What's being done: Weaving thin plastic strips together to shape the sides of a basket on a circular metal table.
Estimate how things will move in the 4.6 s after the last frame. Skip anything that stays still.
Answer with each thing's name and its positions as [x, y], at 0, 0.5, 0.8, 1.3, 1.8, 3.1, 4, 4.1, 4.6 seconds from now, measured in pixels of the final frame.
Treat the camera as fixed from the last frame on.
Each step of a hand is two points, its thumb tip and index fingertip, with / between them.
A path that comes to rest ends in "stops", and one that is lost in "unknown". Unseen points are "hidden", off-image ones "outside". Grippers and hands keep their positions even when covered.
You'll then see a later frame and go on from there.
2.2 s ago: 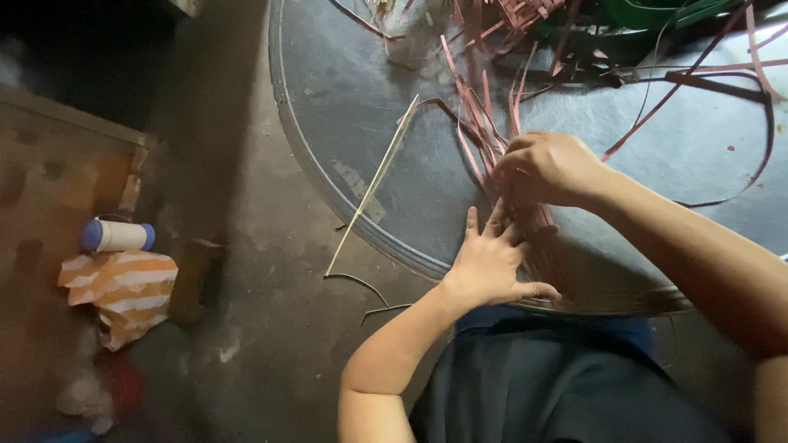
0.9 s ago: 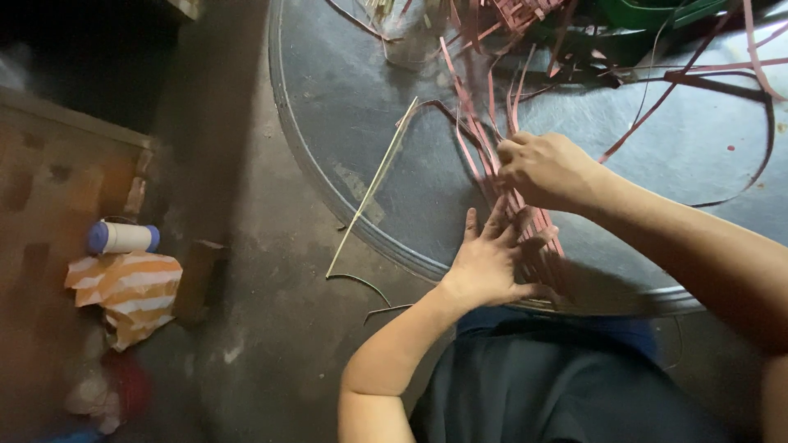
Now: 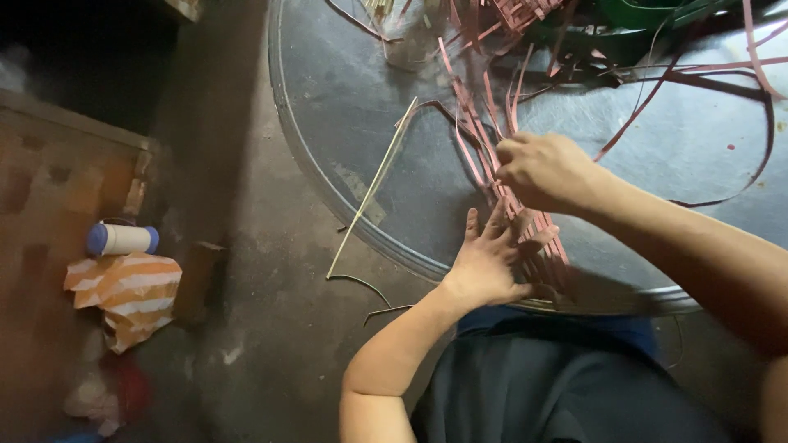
thin pink plastic strip: [637, 106] [636, 105] [636, 106] [629, 115] [617, 133] [600, 119] [620, 118] [621, 119] [612, 116]
right hand: [514, 180]/[519, 187] [525, 178]/[527, 189] [517, 179]/[521, 184] [495, 183]/[504, 187] [475, 179]/[482, 186] [491, 185]/[488, 184] [539, 183]/[523, 175] [551, 168]/[551, 173] [535, 172]/[534, 177]

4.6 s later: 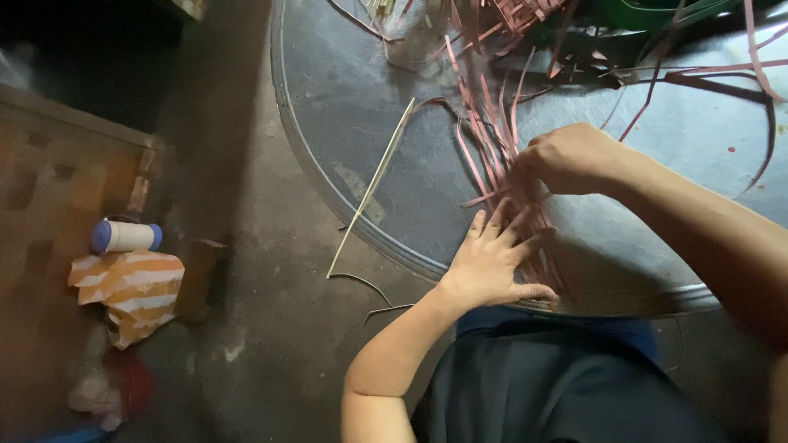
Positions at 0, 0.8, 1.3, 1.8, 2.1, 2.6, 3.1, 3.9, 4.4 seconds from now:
thin pink plastic strip: [609, 117] [575, 127] [588, 127] [581, 133] [586, 123] [589, 122] [613, 135] [605, 129] [591, 128]
right hand: [533, 172]/[532, 178] [518, 201]/[506, 191] [541, 185]/[534, 177] [548, 190]/[536, 186] [570, 180]/[531, 189] [576, 174]/[537, 184] [560, 189]/[527, 171] [524, 204]/[515, 193] [528, 208]/[515, 199]

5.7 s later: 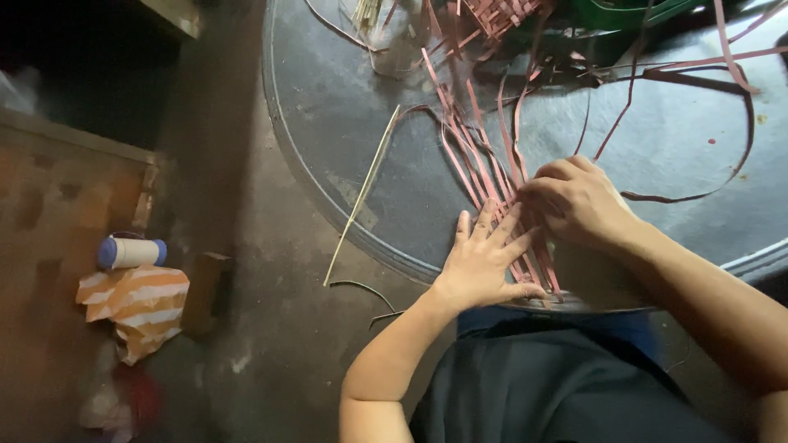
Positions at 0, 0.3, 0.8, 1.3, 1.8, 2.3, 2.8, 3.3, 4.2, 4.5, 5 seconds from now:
thin pink plastic strip: [584, 128] [582, 130] [582, 132] [575, 173] [588, 143] [586, 136] [594, 127] [584, 130] stops
right hand: [536, 209]/[523, 190] [528, 207]/[525, 189] [531, 196]/[529, 184] [583, 165]/[589, 155] [508, 217]/[506, 200] [509, 219]/[503, 205] [532, 208]/[519, 179] [538, 212]/[511, 177] [553, 217]/[518, 181] [536, 213]/[518, 187] [541, 220]/[527, 209]

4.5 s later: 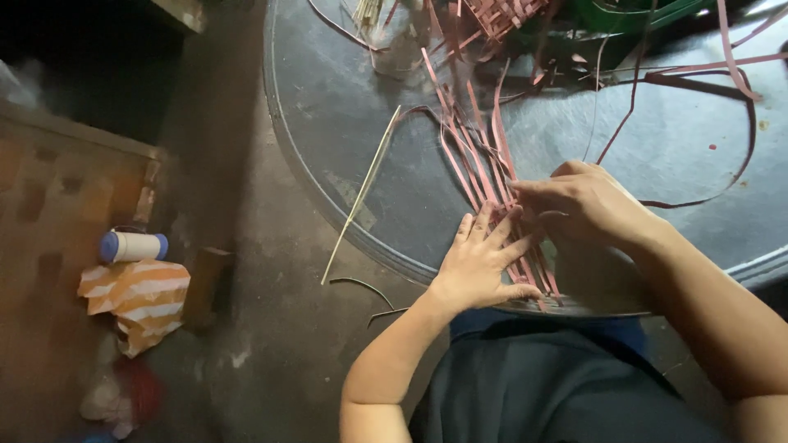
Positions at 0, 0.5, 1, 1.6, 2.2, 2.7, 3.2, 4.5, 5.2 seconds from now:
long curved pink plastic strip: [751, 148] [751, 148] [751, 148] [751, 148] [751, 148] [751, 148] [756, 127] [693, 178] [784, 177]
left hand: [538, 295]/[540, 227] [540, 294]/[541, 233] [539, 296]/[541, 236] [542, 299]/[531, 242] [538, 295]/[542, 234] stops
right hand: [535, 216]/[517, 190] [540, 224]/[526, 213] [531, 225]/[532, 224] [517, 235]/[518, 210] [534, 222]/[530, 219] [590, 167]/[590, 151] [640, 73]/[635, 62] [652, 183]/[634, 167] [648, 168]/[628, 167]

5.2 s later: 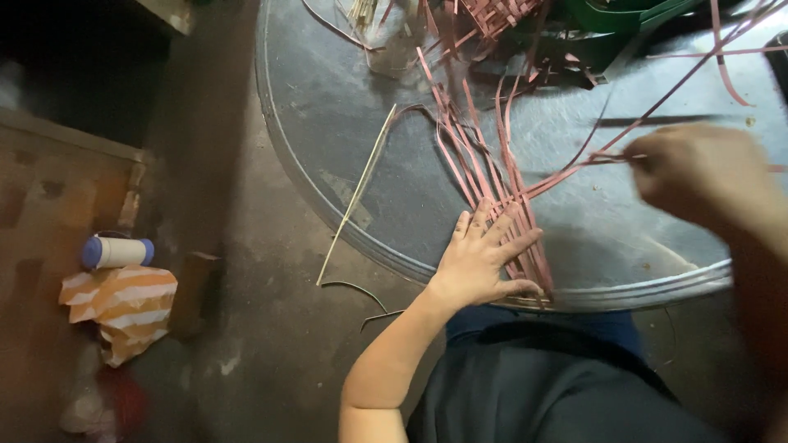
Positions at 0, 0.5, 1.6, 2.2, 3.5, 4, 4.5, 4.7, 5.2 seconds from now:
long curved pink plastic strip: [773, 169] [770, 187] [703, 178] [741, 193] [710, 126] [705, 122] [684, 76] [681, 77] [666, 67]
right hand: [641, 162]/[621, 162] [756, 184]/[749, 190] [563, 164]/[539, 159] [575, 165]/[545, 164] [552, 159]/[529, 151] [531, 177]/[522, 171] [548, 162]/[530, 165] stops

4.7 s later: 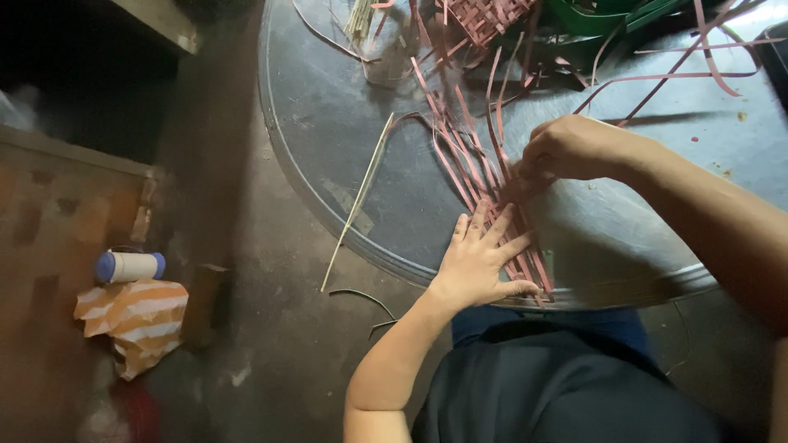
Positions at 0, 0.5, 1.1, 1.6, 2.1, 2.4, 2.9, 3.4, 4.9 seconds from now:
long curved pink plastic strip: [665, 76] [650, 67] [634, 60] [642, 57] [702, 49] [699, 86] stops
right hand: [540, 167]/[522, 170] [545, 163]/[523, 168] [541, 162]/[525, 171] [544, 165]/[529, 173] [527, 176]/[523, 164] [532, 178]/[525, 179] [511, 173]/[512, 177] [507, 179]/[510, 182] [488, 157]/[497, 159]

